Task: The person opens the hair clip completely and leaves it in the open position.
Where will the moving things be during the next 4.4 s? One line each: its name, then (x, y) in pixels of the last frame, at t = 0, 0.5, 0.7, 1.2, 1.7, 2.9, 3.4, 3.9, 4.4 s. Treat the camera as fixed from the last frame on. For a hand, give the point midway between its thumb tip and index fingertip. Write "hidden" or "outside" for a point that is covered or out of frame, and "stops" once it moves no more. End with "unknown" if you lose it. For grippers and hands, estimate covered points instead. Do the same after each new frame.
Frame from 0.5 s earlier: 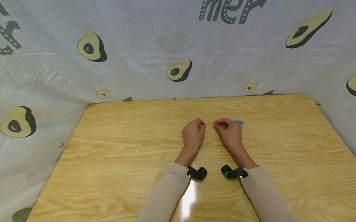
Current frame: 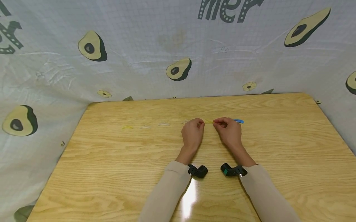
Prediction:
blue hair clip: (239, 121) (239, 121) (239, 121) (239, 121) hidden (238, 123) (238, 125) (239, 127) (228, 132)
left hand: (201, 123) (201, 123) (201, 123) (201, 122) (219, 121) (231, 120) (231, 121) (231, 124) (219, 131)
right hand: (212, 122) (212, 122) (212, 123) (212, 122) (228, 118) (239, 124) (239, 126) (240, 128) (229, 133)

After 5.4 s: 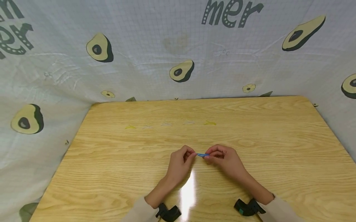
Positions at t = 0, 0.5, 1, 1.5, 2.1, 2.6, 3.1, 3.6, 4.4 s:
blue hair clip: (202, 155) (199, 159) (198, 160) (200, 159) (200, 159) (207, 152) (221, 139) (230, 129) hidden
left hand: (194, 155) (190, 160) (191, 161) (192, 162) (192, 161) (198, 156) (213, 141) (222, 132) unknown
right hand: (203, 156) (200, 160) (200, 161) (201, 160) (201, 160) (208, 154) (222, 140) (231, 130) unknown

